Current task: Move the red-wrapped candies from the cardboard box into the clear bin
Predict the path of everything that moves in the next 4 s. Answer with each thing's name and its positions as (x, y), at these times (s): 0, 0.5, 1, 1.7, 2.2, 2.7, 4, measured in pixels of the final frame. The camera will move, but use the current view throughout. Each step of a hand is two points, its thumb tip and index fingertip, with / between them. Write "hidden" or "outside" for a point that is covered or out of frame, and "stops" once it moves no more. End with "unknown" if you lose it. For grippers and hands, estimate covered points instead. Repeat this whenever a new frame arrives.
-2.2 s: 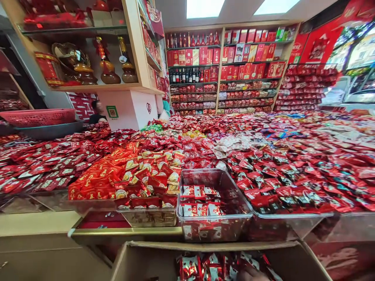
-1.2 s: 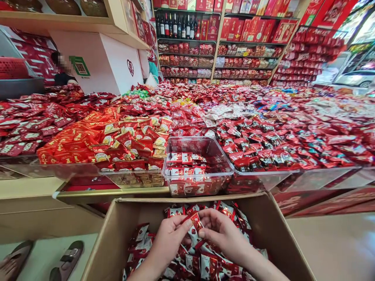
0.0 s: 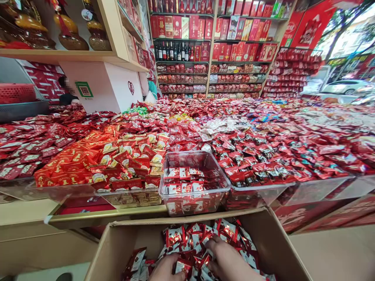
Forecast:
red and white candy packet: (183, 268) (181, 270) (182, 255) hidden hidden hidden hidden
red and white candy packet: hidden hidden hidden hidden hidden (184, 250) (186, 261)
left hand: (183, 277)/(188, 266) (181, 279)/(186, 266) (185, 258)/(188, 248) (151, 270)/(159, 252) (142, 266)/(148, 264) (184, 246)/(185, 228) (186, 260)/(183, 230)
right hand: (216, 266)/(207, 255) (200, 184)/(197, 188) (191, 186)/(188, 188) (209, 259)/(208, 250) (215, 251)/(211, 248) (190, 249)/(190, 251) (193, 273)/(202, 264)

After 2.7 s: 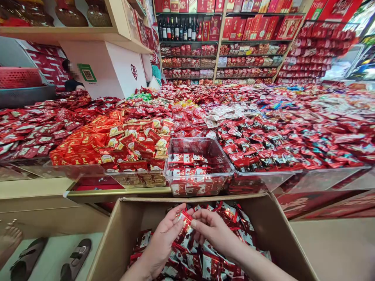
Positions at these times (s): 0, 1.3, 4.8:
red and white candy packet: (186, 222) (187, 230) hidden
left hand: (186, 219)/(187, 205) (187, 230)/(184, 205) (174, 213)/(178, 211)
right hand: (191, 222)/(191, 224) (193, 240)/(202, 233) unknown

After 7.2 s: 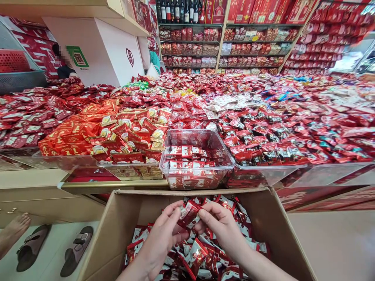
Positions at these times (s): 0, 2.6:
left hand: (181, 209)/(187, 204) (151, 249)/(158, 233)
right hand: (201, 212)/(199, 218) (203, 227)/(198, 225)

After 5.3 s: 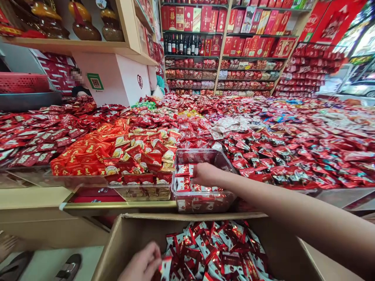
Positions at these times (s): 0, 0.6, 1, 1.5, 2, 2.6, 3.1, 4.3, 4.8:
red and white candy packet: (166, 268) (195, 241) (203, 244) hidden hidden hidden hidden hidden hidden
red and white candy packet: hidden hidden hidden hidden hidden (204, 269) (204, 273) (212, 181) (212, 183)
left hand: (163, 257)/(160, 263) (188, 235)/(185, 225) (188, 238)/(190, 230) outside/(166, 257) (175, 259)/(173, 252) (202, 256)/(200, 253) (198, 264)/(197, 253) unknown
right hand: (193, 184)/(194, 182) (203, 247)/(198, 240) (212, 243)/(205, 241) (246, 259)/(240, 256) (238, 267)/(232, 261) (211, 262)/(213, 267) outside/(204, 266) (201, 177)/(202, 178) unknown

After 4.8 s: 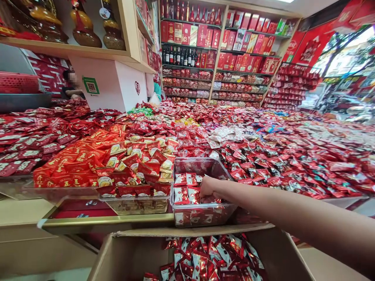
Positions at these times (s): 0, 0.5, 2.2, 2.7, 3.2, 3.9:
red and white candy packet: hidden (188, 274) (213, 182) hidden hidden hidden

